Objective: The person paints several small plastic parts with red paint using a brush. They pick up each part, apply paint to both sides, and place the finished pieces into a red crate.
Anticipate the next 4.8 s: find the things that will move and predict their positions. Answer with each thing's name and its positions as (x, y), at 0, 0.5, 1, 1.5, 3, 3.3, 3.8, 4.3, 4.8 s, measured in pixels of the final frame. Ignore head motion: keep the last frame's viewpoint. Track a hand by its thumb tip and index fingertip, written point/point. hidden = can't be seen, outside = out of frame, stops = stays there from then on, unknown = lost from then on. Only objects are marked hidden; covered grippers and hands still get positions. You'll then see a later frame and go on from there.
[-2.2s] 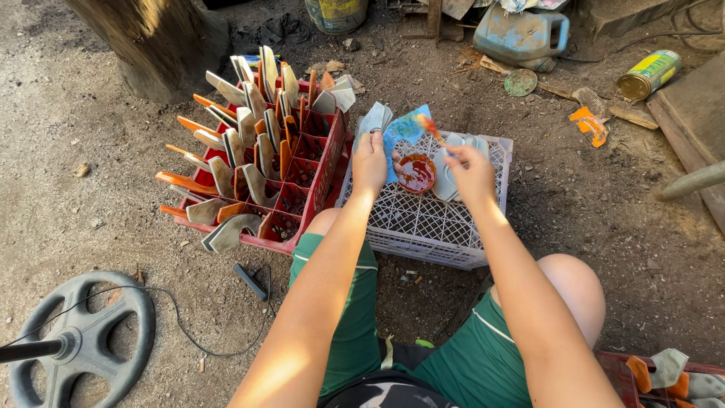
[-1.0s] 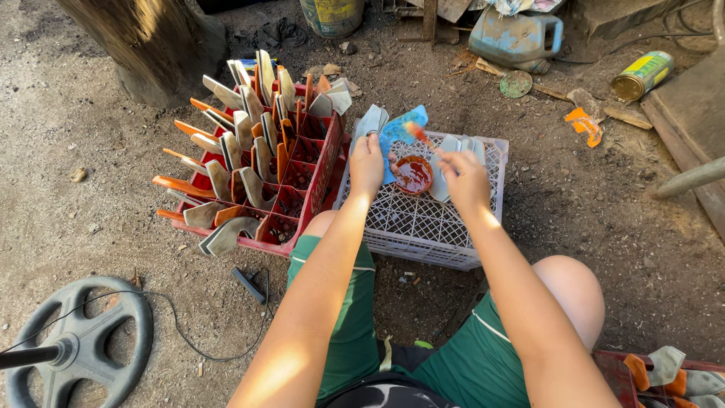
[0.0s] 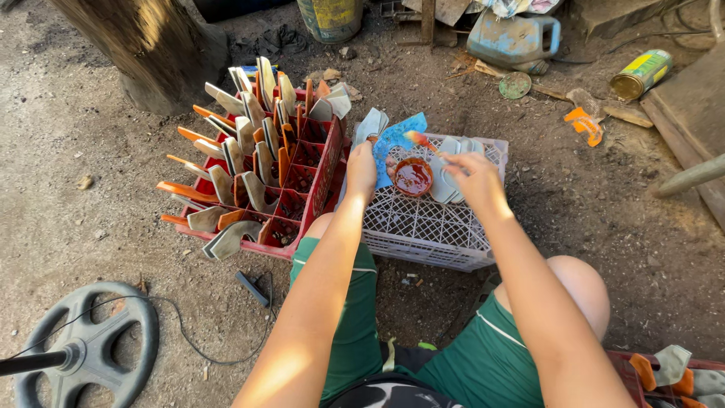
curved blue plastic part: (395, 136) (402, 144) (398, 134) (391, 132) (424, 145) (422, 143) (409, 132) (415, 134) (409, 129)
paint-stained toothbrush: (438, 153) (435, 156) (422, 159) (453, 154) (439, 157) (461, 144) (470, 137) (447, 145) (456, 141)
left hand: (369, 145)/(382, 150) (374, 140)/(391, 152) (371, 142)/(385, 150) (399, 153)/(388, 141) (400, 178)/(401, 163) (402, 178)/(399, 160) (403, 164)/(388, 145) (401, 161)/(394, 151) (391, 147)/(393, 150)
right hand: (446, 172)/(447, 159) (439, 169)/(439, 159) (434, 174)/(435, 167) (459, 159)/(452, 156) (445, 174)/(445, 165) (464, 159)/(468, 150) (477, 152)/(472, 143) (454, 161)/(452, 149) (468, 154)/(459, 149)

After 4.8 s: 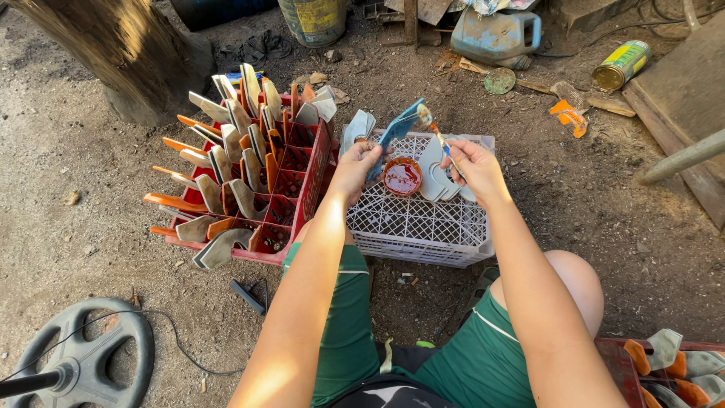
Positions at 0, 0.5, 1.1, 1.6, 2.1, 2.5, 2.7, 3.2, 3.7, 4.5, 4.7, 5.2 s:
curved blue plastic part: (394, 129) (394, 133) (384, 127) (394, 126) (387, 124) (385, 125) (390, 128) (388, 127) (392, 127) (399, 127) (411, 131) (414, 129)
paint-stained toothbrush: (441, 139) (430, 139) (432, 141) (427, 165) (440, 149) (422, 151) (431, 139) (438, 139) (443, 133) (440, 150) (457, 138) (468, 126)
left hand: (377, 148)/(380, 151) (380, 152)/(384, 152) (372, 150)/(376, 142) (379, 153)/(376, 140) (369, 149)/(363, 137) (371, 150)/(366, 140) (376, 152)/(370, 147) (369, 149)/(368, 145) (376, 151)/(372, 145) (373, 149)/(379, 134) (381, 151)/(385, 144) (386, 150)/(384, 156)
right hand: (453, 151)/(444, 147) (433, 157)/(434, 145) (441, 154)/(435, 147) (434, 165)/(425, 167) (448, 153)/(440, 151) (429, 166)/(426, 156) (433, 156)/(432, 144) (449, 150)/(443, 143) (452, 146)/(445, 142) (449, 165)/(445, 154) (460, 152)/(461, 140) (474, 137)/(473, 126)

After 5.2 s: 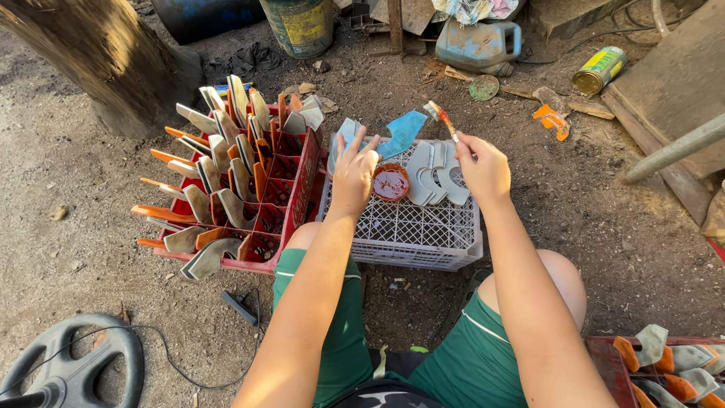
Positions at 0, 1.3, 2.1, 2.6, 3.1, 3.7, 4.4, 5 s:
curved blue plastic part: (400, 136) (365, 133) (425, 179) (410, 160) (393, 159) (390, 166) (372, 173) (391, 178)
paint-stained toothbrush: (453, 133) (427, 146) (455, 144) (467, 129) (416, 175) (431, 160) (405, 181) (412, 178)
left hand: (373, 157)/(371, 163) (374, 150)/(376, 145) (388, 183)/(413, 161) (381, 190)/(389, 168) (366, 184)/(369, 171) (361, 185)/(365, 180) (349, 184)/(353, 180) (360, 186)/(367, 180)
right hand: (459, 143)/(458, 132) (405, 163)/(407, 174) (452, 167)/(455, 166) (466, 143)/(466, 156) (422, 182)/(434, 189) (431, 168)/(440, 175) (412, 182)/(421, 181) (419, 179)/(429, 178)

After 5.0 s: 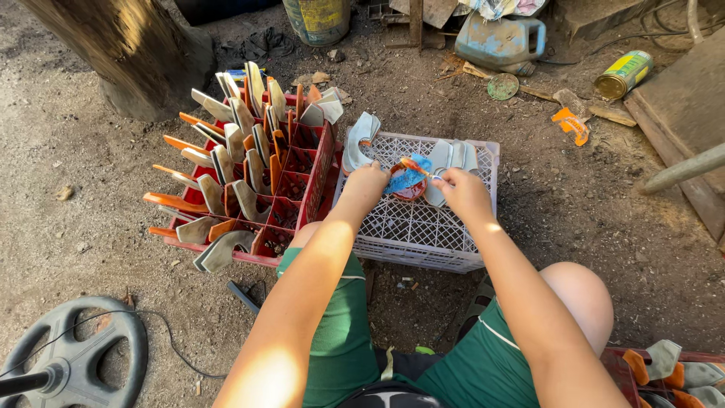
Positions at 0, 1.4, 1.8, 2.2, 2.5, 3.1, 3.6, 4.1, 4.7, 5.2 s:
curved blue plastic part: (408, 176) (406, 166) (394, 158) (374, 151) (384, 150) (393, 153) (399, 159) (400, 156) (385, 144) (388, 147)
paint-stained toothbrush: (431, 177) (431, 175) (433, 183) (434, 170) (432, 159) (436, 162) (429, 161) (437, 159) (425, 159) (446, 153)
left hand: (376, 183)/(383, 176) (376, 180)/(383, 173) (396, 164)/(398, 166) (366, 152)/(379, 157) (378, 152)/(389, 159) (383, 154)/(398, 165) (392, 159)/(404, 168) (391, 157)/(405, 166) (374, 146)/(392, 148) (375, 149)/(394, 153)
right hand: (437, 178)/(448, 178) (434, 186)/(444, 186) (431, 188)/(444, 188) (434, 174)/(443, 179) (433, 167)/(434, 174) (432, 172)/(434, 171) (435, 169)/(436, 169) (436, 168)/(432, 175) (429, 169)/(428, 172) (441, 163)/(443, 165)

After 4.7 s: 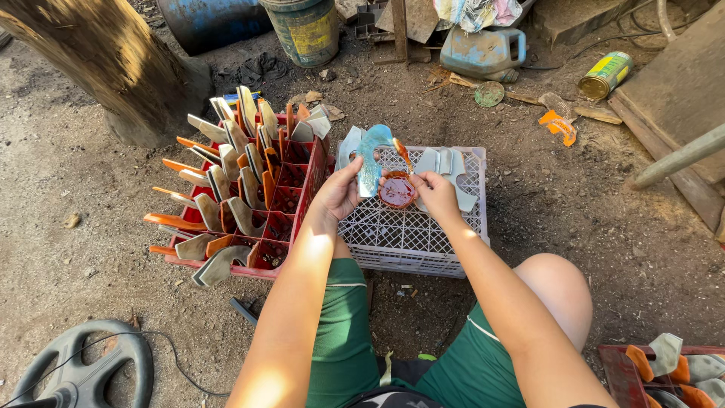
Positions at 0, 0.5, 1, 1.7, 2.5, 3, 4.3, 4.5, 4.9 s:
curved blue plastic part: (368, 156) (372, 159) (371, 160) (376, 159) (379, 166) (363, 149) (363, 151) (359, 155) (328, 170)
paint-stained toothbrush: (410, 168) (429, 162) (416, 162) (440, 154) (433, 150) (414, 159) (405, 195) (400, 195) (395, 205)
left hand: (358, 159)/(376, 159) (359, 162)/(378, 164) (364, 165)/(380, 167) (366, 165)/(382, 169) (368, 167)/(384, 175) (353, 156)/(370, 153) (356, 160)/(373, 160) (356, 161)/(368, 158) (322, 172)/(330, 163)
right hand: (415, 177)/(414, 180) (426, 171)/(428, 173) (428, 162)/(419, 176) (432, 166)/(436, 169) (432, 162)/(437, 163) (420, 170)/(427, 168) (411, 182)/(432, 195) (410, 184)/(432, 195) (405, 195)/(425, 187)

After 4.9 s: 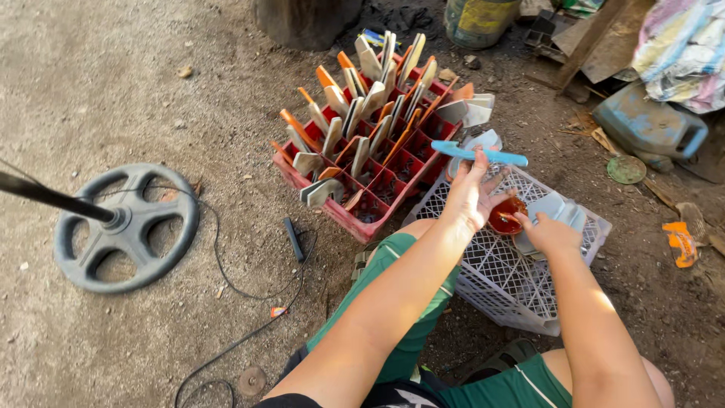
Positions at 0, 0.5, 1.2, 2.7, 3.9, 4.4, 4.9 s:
curved blue plastic part: (479, 153) (409, 148) (379, 160) (378, 166) stops
paint-stained toothbrush: (521, 222) (480, 222) (480, 222) (480, 222) (557, 230) (578, 216) (575, 206)
left hand: (480, 153)/(485, 147) (403, 149)/(403, 138) (369, 155)/(383, 148) (387, 183)/(385, 178) (562, 155)/(560, 117) (573, 162)/(559, 141) (545, 170)/(534, 156)
right hand: (517, 215)/(536, 218) (482, 151)/(488, 140) (391, 133)/(396, 128) (391, 137)/(392, 133) (549, 261)/(573, 243) (578, 229)/(581, 224) (562, 205)/(562, 207)

